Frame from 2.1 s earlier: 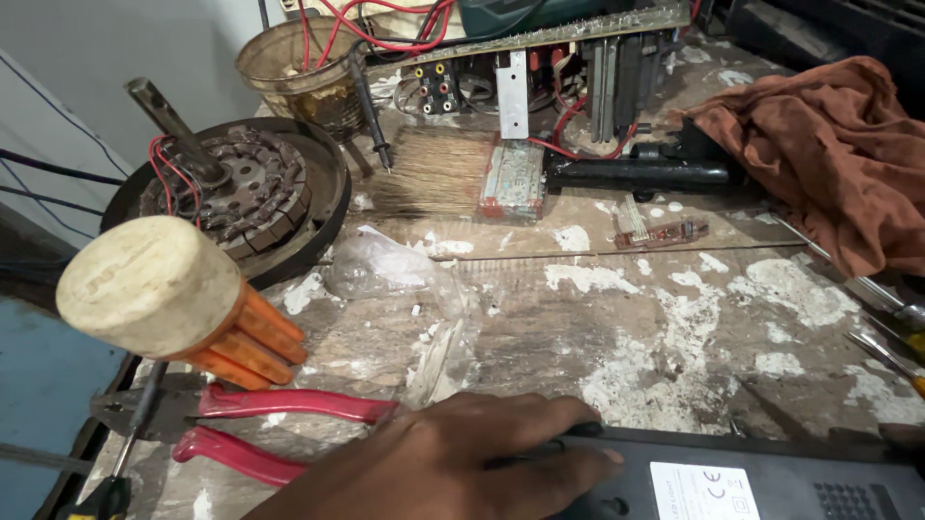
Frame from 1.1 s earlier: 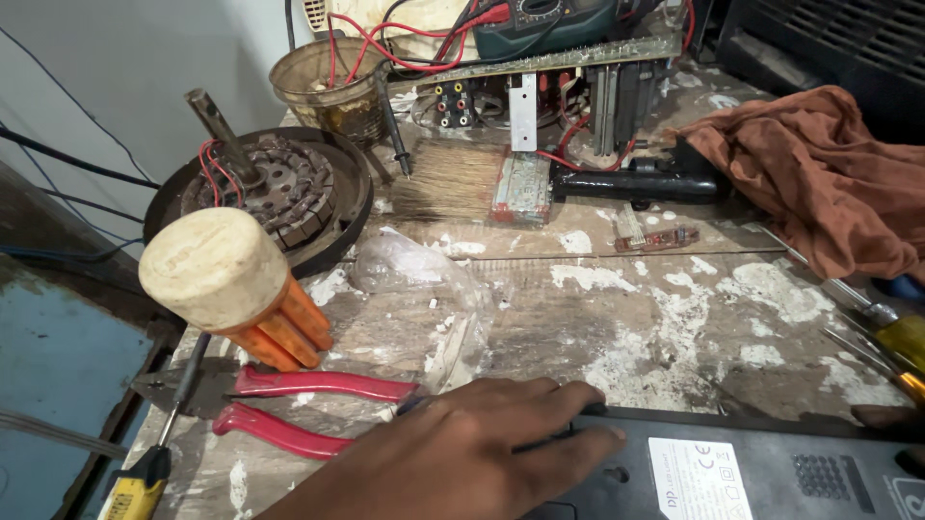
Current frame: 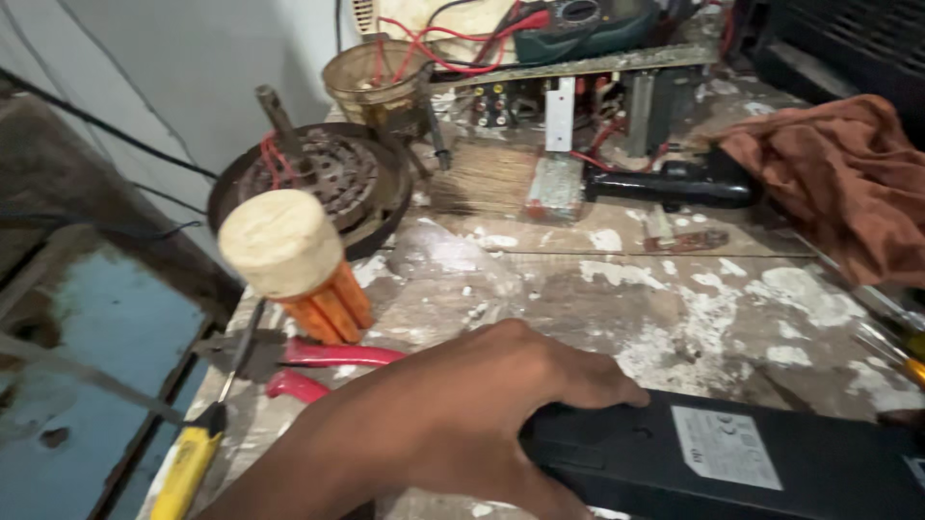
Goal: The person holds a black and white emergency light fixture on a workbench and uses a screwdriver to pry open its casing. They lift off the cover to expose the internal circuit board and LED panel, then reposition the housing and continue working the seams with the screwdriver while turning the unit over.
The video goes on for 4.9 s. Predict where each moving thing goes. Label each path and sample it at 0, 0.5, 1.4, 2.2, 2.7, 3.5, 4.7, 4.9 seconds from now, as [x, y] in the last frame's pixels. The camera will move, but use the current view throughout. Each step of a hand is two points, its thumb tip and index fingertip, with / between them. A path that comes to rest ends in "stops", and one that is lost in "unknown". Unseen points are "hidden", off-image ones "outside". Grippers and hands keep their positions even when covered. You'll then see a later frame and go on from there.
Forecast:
black and white emergency light: [759, 465] [746, 459] [736, 455] [742, 466] [750, 490] [764, 519] outside outside
small orange screwdriver: [911, 364] [906, 352] [894, 321] outside outside outside outside outside
left hand: outside/[636, 405] outside/[628, 406] [467, 489]/[502, 446] outside/[516, 497] outside outside/[497, 478] outside/[501, 492] outside/[500, 481]
right hand: [819, 430]/[790, 397] [758, 342]/[723, 300] [864, 419]/[785, 335] outside/[853, 406] outside/[878, 393] outside/[897, 449] outside outside

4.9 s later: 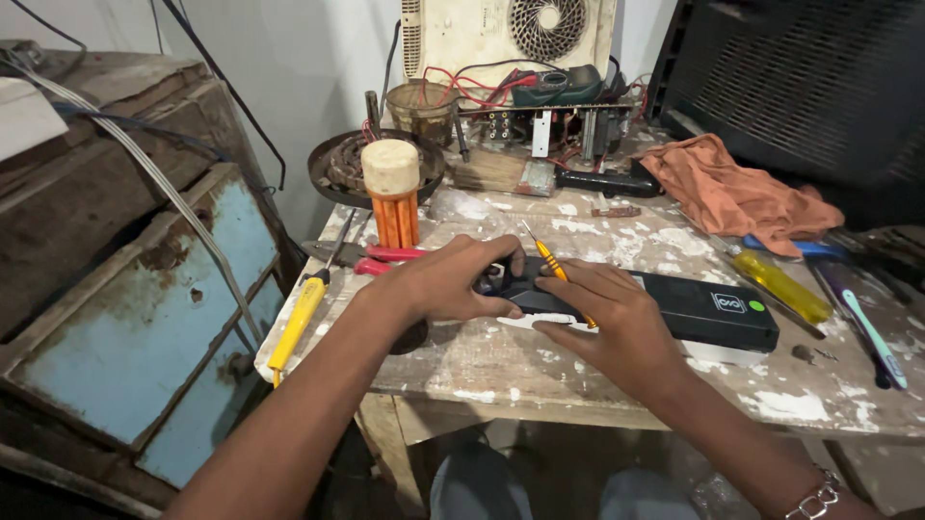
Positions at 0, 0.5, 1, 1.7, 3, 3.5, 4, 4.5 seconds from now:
small orange screwdriver: [559, 274] [558, 281] [564, 284] [573, 262] [574, 253] [576, 262] [577, 265] [572, 271]
left hand: [517, 319]/[512, 271] [510, 324]/[519, 258] [514, 326]/[509, 280] [518, 320]/[505, 279] [526, 313]/[513, 271] [519, 333]/[515, 280] [520, 336]/[529, 284] [528, 334]/[526, 285]
right hand: [542, 331]/[543, 279] [543, 328]/[541, 288] [559, 331]/[544, 287] [561, 329]/[550, 257] [561, 325]/[558, 255] [564, 332]/[557, 260] [568, 341]/[554, 262] [562, 344]/[563, 264]

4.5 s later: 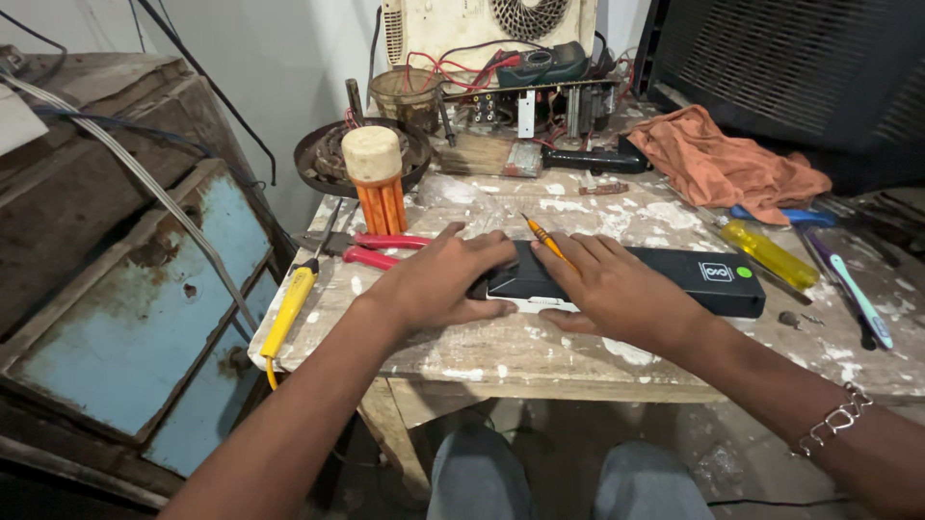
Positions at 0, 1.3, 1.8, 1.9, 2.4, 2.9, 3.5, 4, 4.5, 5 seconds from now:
black and white emergency light: [626, 282] [618, 285] [617, 283] [616, 286] [617, 283] [619, 270] [618, 195] [617, 201] [598, 213] [563, 224]
small orange screwdriver: [554, 247] [544, 248] [539, 248] [542, 250] [543, 250] [553, 240] [633, 136] [640, 136] [611, 156] [543, 163]
left hand: [512, 311]/[508, 264] [489, 323]/[506, 257] [501, 294]/[495, 268] [500, 295]/[492, 267] [487, 315]/[492, 268] [506, 316]/[500, 266] [615, 216]/[555, 97] [635, 150]/[569, 99] [609, 159]/[516, 120] [521, 176]/[460, 149]
right hand: [547, 320]/[545, 241] [559, 322]/[541, 251] [553, 322]/[539, 248] [553, 321]/[539, 248] [560, 322]/[538, 249] [575, 313]/[541, 238] [611, 251]/[620, 154] [601, 265]/[630, 155] [597, 259]/[619, 176] [562, 266]/[550, 180]

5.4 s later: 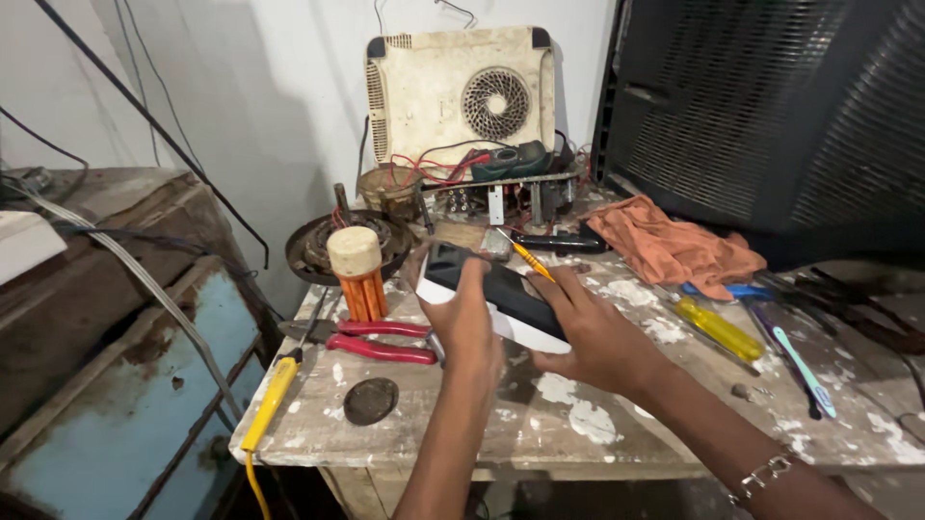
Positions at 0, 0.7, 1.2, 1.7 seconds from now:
small orange screwdriver: [532, 261] [512, 271] [530, 261] [547, 257]
left hand: [476, 265]/[429, 245] [475, 279]/[458, 271] [413, 271]/[471, 249] [390, 252]/[468, 242]
right hand: [537, 362]/[533, 279] [524, 365]/[526, 286] [540, 357]/[533, 277] [552, 355]/[551, 273]

